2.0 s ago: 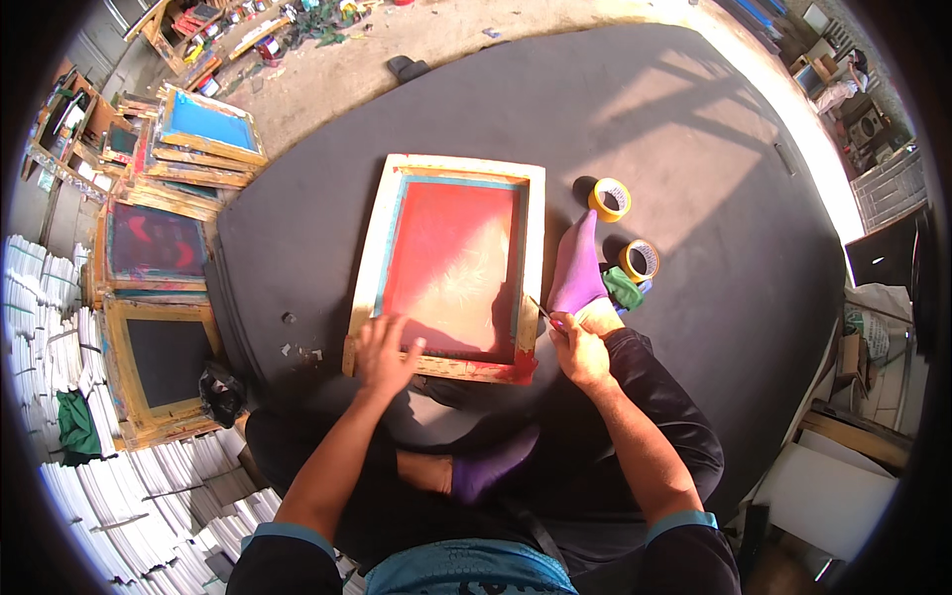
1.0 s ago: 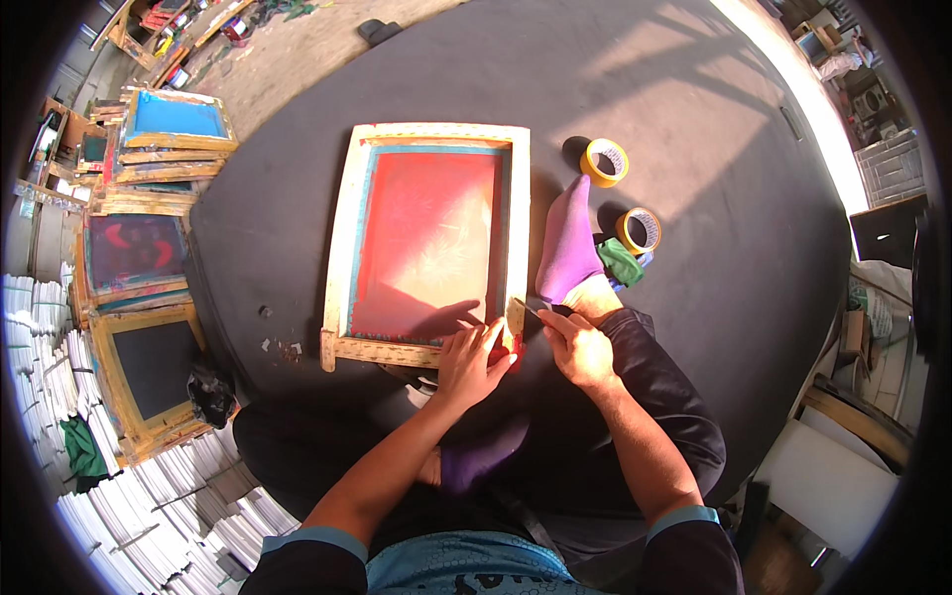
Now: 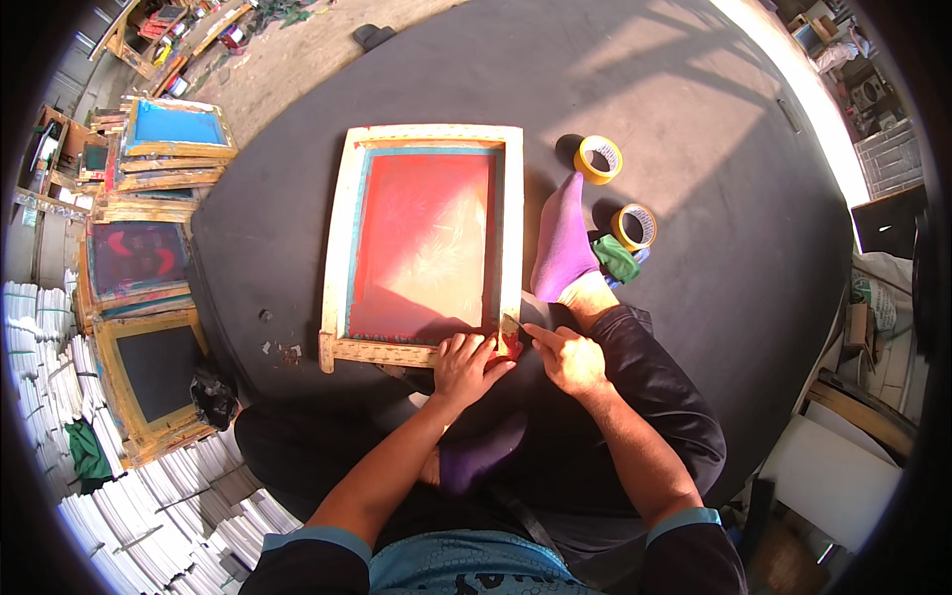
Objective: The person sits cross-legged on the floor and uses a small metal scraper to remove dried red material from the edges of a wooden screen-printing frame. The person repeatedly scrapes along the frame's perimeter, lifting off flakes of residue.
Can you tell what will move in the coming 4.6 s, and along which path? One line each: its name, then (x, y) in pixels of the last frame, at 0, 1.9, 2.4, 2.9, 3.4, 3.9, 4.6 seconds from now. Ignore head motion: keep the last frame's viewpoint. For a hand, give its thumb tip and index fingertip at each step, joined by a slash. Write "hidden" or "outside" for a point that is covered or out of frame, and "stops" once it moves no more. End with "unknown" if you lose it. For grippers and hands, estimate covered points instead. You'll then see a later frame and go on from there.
right hand: (540, 345)/(531, 326) (543, 346)/(536, 329) (539, 342)/(531, 325) (541, 343)/(534, 328) (538, 334)/(528, 322) (538, 327)/(526, 317) (534, 321)/(520, 315)

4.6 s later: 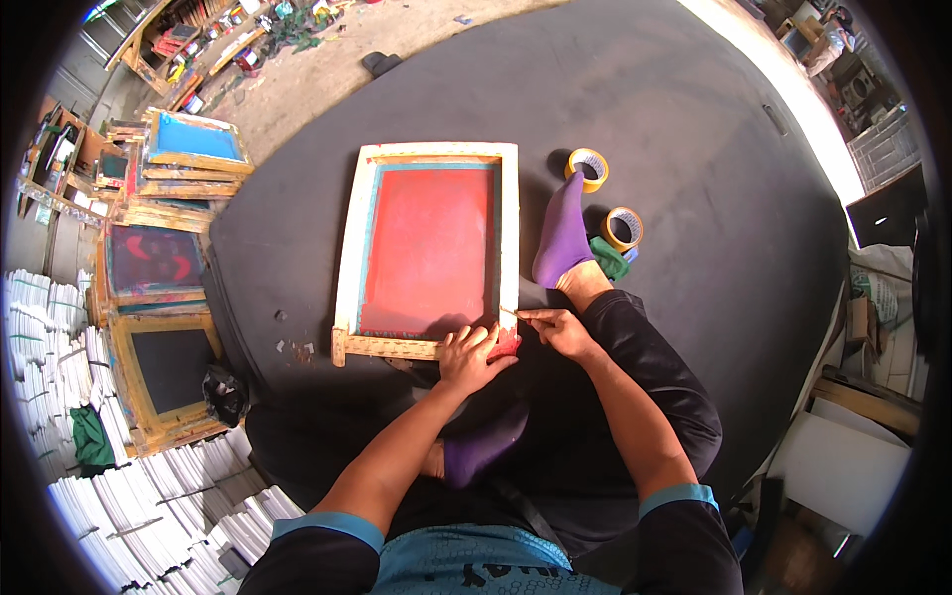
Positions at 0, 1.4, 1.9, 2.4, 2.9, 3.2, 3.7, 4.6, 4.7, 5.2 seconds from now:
small metal scraper with red handle: (525, 315) (530, 301) (528, 300) (527, 304) (526, 296) (524, 297) (525, 295) (537, 334) (536, 336) (544, 334)
left hand: (514, 359)/(496, 327) (514, 366)/(497, 327) (518, 366)/(498, 330) (516, 364)/(497, 328) (514, 362)/(497, 326) (514, 362)/(497, 327) (514, 361)/(499, 325) (514, 368)/(512, 329) (511, 372)/(512, 333) (489, 375)/(480, 340)
right hand: (532, 321)/(519, 316) (543, 315)/(533, 299) (542, 313)/(531, 298) (536, 312)/(528, 300) (535, 305)/(526, 294) (533, 309)/(526, 293) (531, 303)/(524, 293) (547, 341)/(539, 330) (547, 343)/(539, 332) (547, 342)/(558, 335)

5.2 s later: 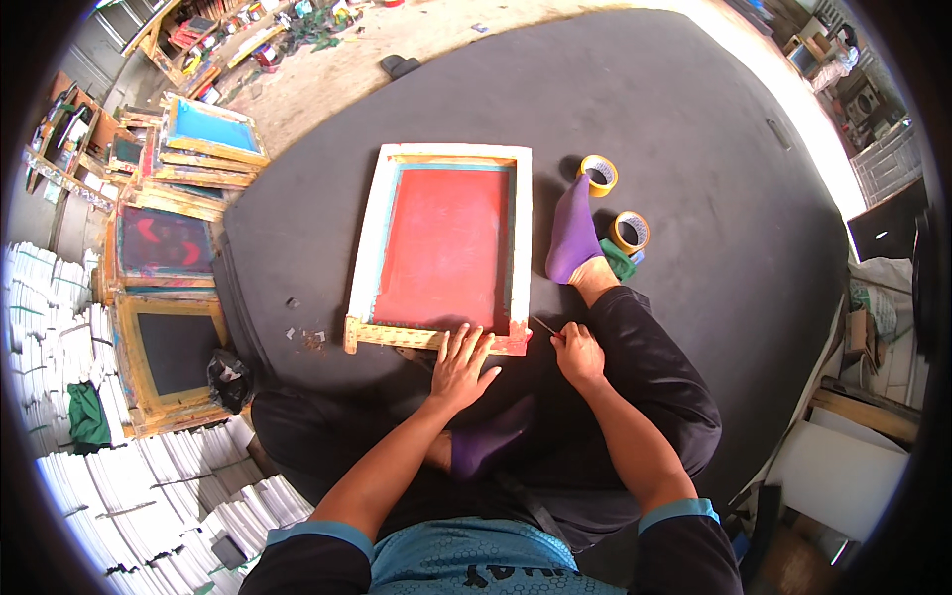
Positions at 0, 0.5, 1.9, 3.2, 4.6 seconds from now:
small metal scraper with red handle: (552, 332) (556, 347) (562, 329) (469, 364) (534, 357)
left hand: (498, 369)/(490, 335) (447, 378)/(435, 335) (450, 364)/(451, 338) (450, 363)/(448, 336) (420, 356)/(425, 335)
right hand: (554, 339)/(565, 334) (498, 368)/(499, 336) (563, 342)/(574, 334) (474, 377)/(478, 365) (479, 372)/(485, 353)

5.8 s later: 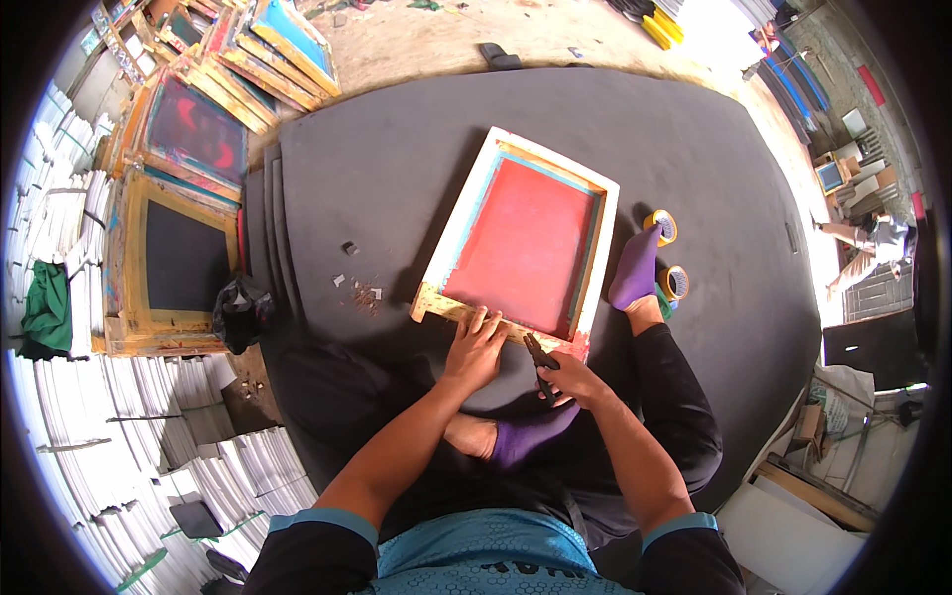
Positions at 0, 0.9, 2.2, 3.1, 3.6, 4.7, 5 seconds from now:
black-handled pliers: (543, 364) (543, 348) (599, 346) (530, 385) (418, 348) (443, 344) (547, 353)
left hand: (496, 348)/(506, 326) (508, 352)/(510, 329) (494, 352)/(498, 328) (509, 347)/(512, 336) (387, 318)/(399, 308) (375, 299)/(365, 300) (442, 328)/(430, 310)
right hand: (538, 370)/(539, 369) (546, 358)/(552, 362) (589, 352)/(599, 346) (518, 377)/(509, 372) (418, 343)/(406, 338) (439, 350)/(441, 345) (546, 347)/(535, 350)

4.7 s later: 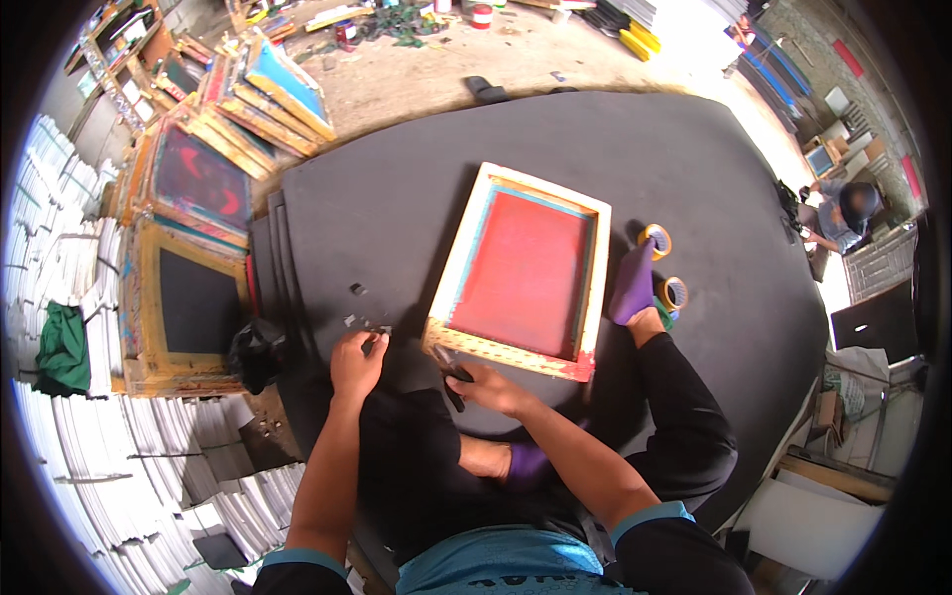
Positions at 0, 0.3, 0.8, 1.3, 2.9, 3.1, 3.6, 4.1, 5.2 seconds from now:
black-handled pliers: (452, 375) (551, 376) (577, 366) (582, 368) (581, 357) (583, 353) (565, 359) (551, 376) (580, 349)
left hand: (385, 337)/(375, 337) (450, 359)/(438, 344) (510, 381)/(508, 349) (506, 382)/(506, 351) (501, 381)/(503, 354) (503, 378)/(503, 350) (536, 350)/(529, 340) (528, 352)/(527, 358) (406, 320)/(391, 312)
right hand: (449, 381)/(451, 376) (552, 370)/(542, 374) (581, 357)/(566, 368) (581, 354)/(575, 369) (580, 365)/(588, 368) (579, 362)/(586, 363) (562, 371)/(571, 369) (546, 386)/(546, 384) (581, 337)/(567, 347)

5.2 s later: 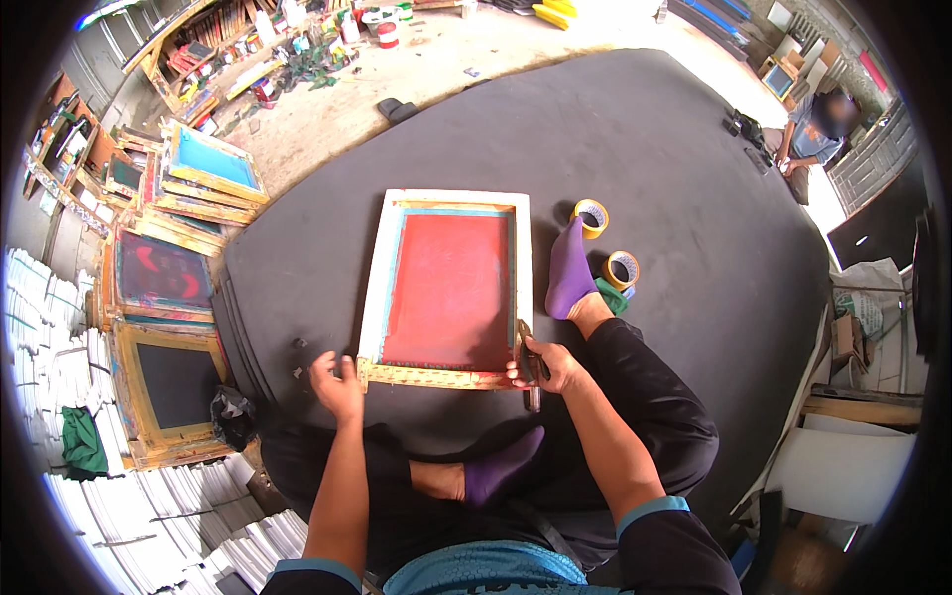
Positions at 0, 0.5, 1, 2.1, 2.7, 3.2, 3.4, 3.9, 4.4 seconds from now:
black-handled pliers: (528, 351) (542, 339) (537, 345) (457, 383) (446, 385) (567, 358) stops
left hand: (348, 360)/(333, 356) (482, 394)/(476, 369) (482, 396)/(475, 372) (422, 362)/(426, 365) (327, 359)/(324, 366) (442, 389)/(434, 356) (487, 410)/(480, 368) (484, 423)/(484, 380) (467, 417)/(457, 375)
right hand: (528, 338)/(515, 352) (546, 356)/(551, 350) (542, 358)/(547, 350) (464, 401)/(465, 381) (438, 394)/(442, 387) (557, 368)/(574, 361) (556, 373)/(574, 367) (536, 375)/(540, 366) (559, 378)/(577, 360)

